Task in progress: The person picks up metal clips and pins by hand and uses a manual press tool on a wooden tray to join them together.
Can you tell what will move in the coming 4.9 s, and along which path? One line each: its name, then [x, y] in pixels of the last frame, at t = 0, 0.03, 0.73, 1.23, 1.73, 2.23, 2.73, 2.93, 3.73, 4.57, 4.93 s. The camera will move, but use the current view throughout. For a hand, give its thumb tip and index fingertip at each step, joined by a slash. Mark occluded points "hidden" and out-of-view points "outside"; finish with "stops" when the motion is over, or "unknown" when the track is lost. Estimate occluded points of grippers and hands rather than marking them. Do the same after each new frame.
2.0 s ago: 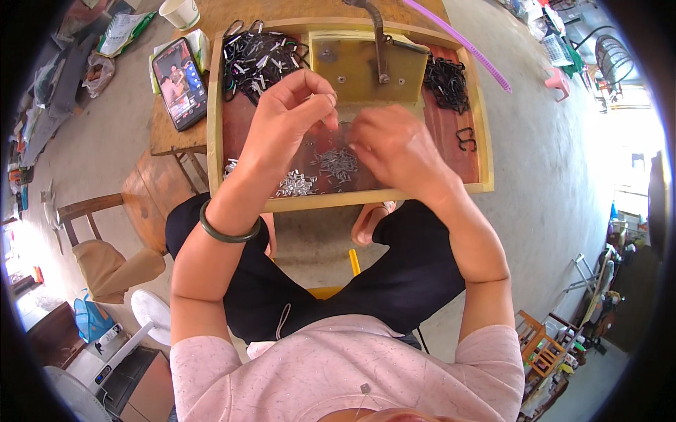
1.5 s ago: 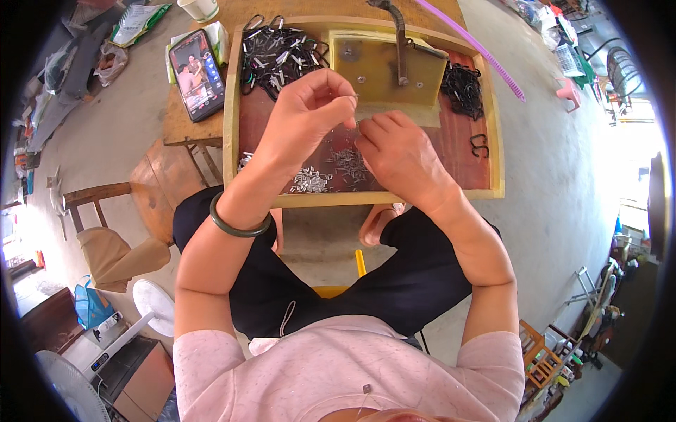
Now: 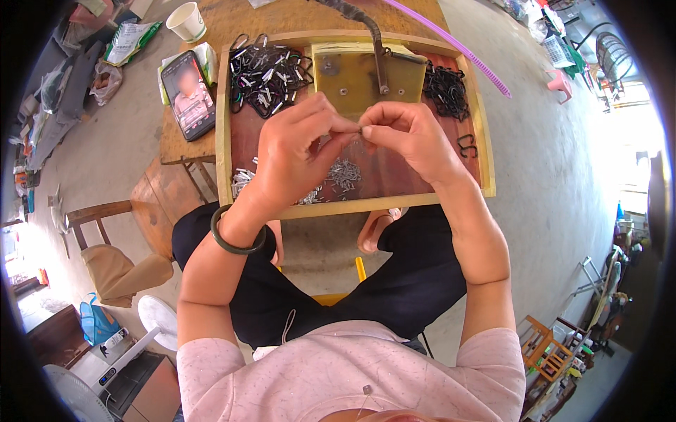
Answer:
black C-shaped carabiner clip: [466, 140] [466, 140] [466, 140] [466, 140] [466, 140] [466, 140] [457, 139] [425, 123] [335, 74] [335, 53] [336, 55]
silver metal clip sleeve: [357, 130] [358, 131] [342, 108] [327, 61] stops
small gray spring pin: [361, 130] [363, 131] [344, 106] hidden hidden hidden hidden hidden hidden hidden hidden
left hand: [345, 138]/[349, 129] [346, 139]/[350, 130] [336, 116]/[335, 109] [313, 75]/[303, 57] [272, 52]/[271, 44] [270, 53]/[268, 47] [324, 65]/[323, 63] [354, 95]/[357, 103] [342, 85]/[341, 90] [335, 61]/[309, 73] [330, 65]/[313, 76]
right hand: [362, 131]/[358, 134] [363, 132]/[358, 135] [353, 114]/[347, 98] [339, 57]/[337, 51] [335, 53]/[330, 52] [462, 111]/[465, 113] [464, 138]/[465, 137] [438, 122]/[437, 116] [353, 95]/[343, 51] [341, 72]/[337, 28] [340, 72]/[337, 30]

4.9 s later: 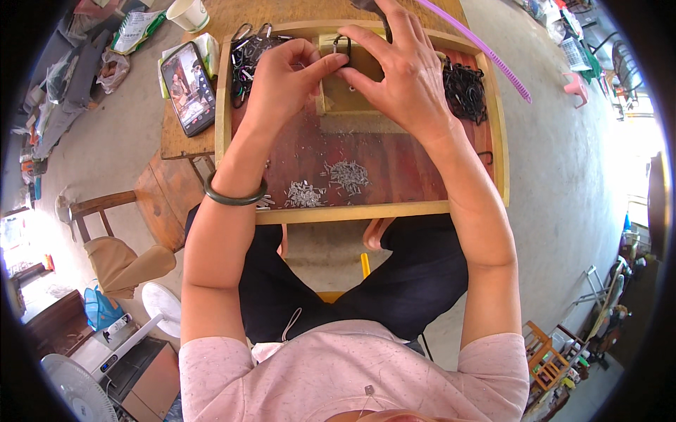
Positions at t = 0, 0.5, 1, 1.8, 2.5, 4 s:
curved metal press lever: [373, 7] [314, 28] [308, 34] stops
left hand: [340, 58]/[321, 70] [343, 62]/[313, 91] [332, 65]/[295, 24] [326, 65]/[300, 23] [329, 64]/[299, 27] [336, 58]/[295, 26]
right hand: [350, 67]/[347, 21] [345, 45]/[330, 10] [349, 47]/[325, 13] [351, 48]/[329, 16] [349, 48]/[331, 17] [353, 95]/[347, 83]

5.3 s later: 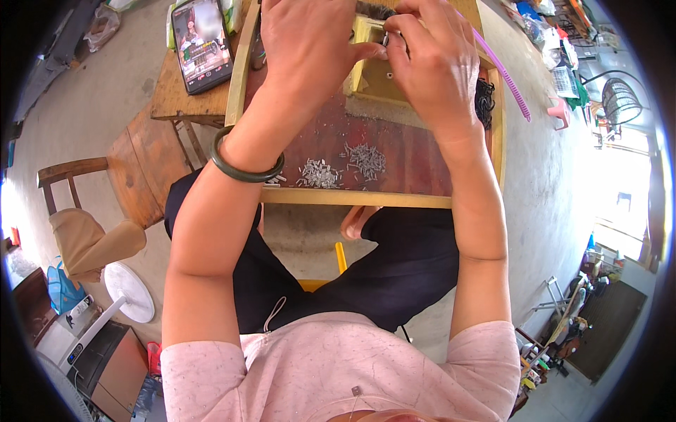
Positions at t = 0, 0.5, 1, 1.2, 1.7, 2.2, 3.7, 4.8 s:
curved metal press lever: [375, 11] [375, 10] [376, 11] [375, 11] [388, 16] [382, 14] [448, 24] [448, 24]
left hand: [369, 44]/[351, 6] [372, 42]/[350, 4] [373, 42]/[352, 5] [369, 41]/[352, 6] [376, 43]/[352, 4] [378, 42]/[353, 4] [365, 18]/[359, 16] [341, 42]/[328, 37]
right hand: [396, 28]/[397, 21] [398, 31]/[395, 18] [401, 28]/[397, 20] [400, 28]/[397, 20] [408, 36]/[401, 10] [391, 29]/[396, 18] [403, 117]/[403, 105] [316, 135]/[319, 126]

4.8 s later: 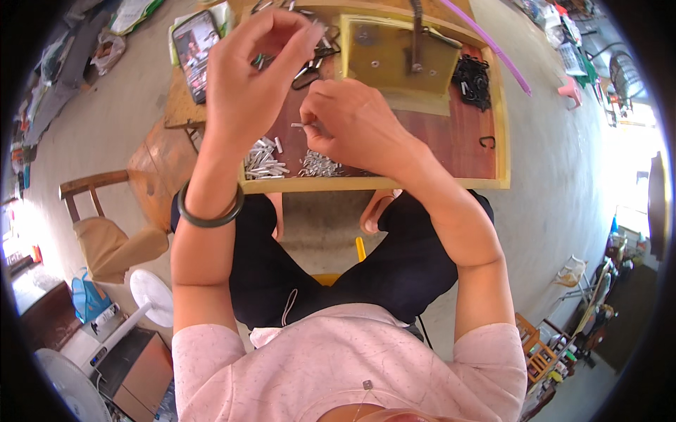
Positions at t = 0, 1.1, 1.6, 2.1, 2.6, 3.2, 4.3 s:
silver metal clip sleeve: [298, 126] [380, 92] [388, 104] [396, 100] [393, 97] [359, 74] [341, 85]
small gray spring pin: hidden hidden [413, 111] [401, 93] [396, 95] hidden hidden
left hand: [315, 40]/[304, 37] [372, 102]/[375, 89] [380, 109]/[381, 100] [390, 107]/[390, 98] [385, 104]/[386, 97] [354, 80]/[351, 78] [333, 91]/[330, 86]
right hand: [313, 128]/[314, 119] [385, 160]/[386, 157] [421, 117]/[419, 112] [413, 99]/[406, 91] [405, 101]/[401, 92] [377, 122]/[374, 112] [350, 146]/[351, 142]

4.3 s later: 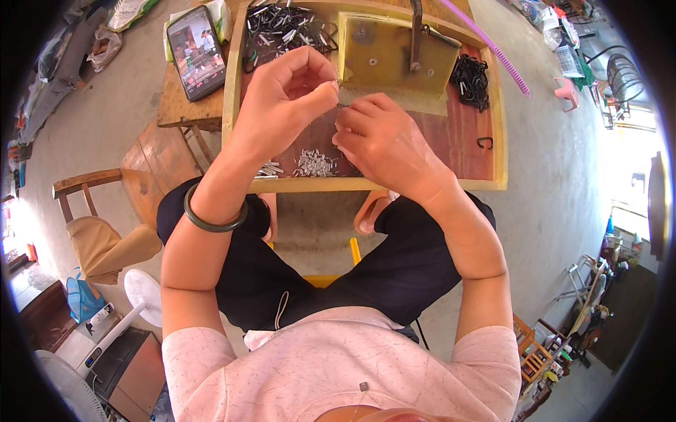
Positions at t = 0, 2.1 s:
left hand: [331, 89]/[327, 84] [331, 104]/[328, 93]
right hand: [346, 146]/[347, 142] [361, 118]/[364, 116]

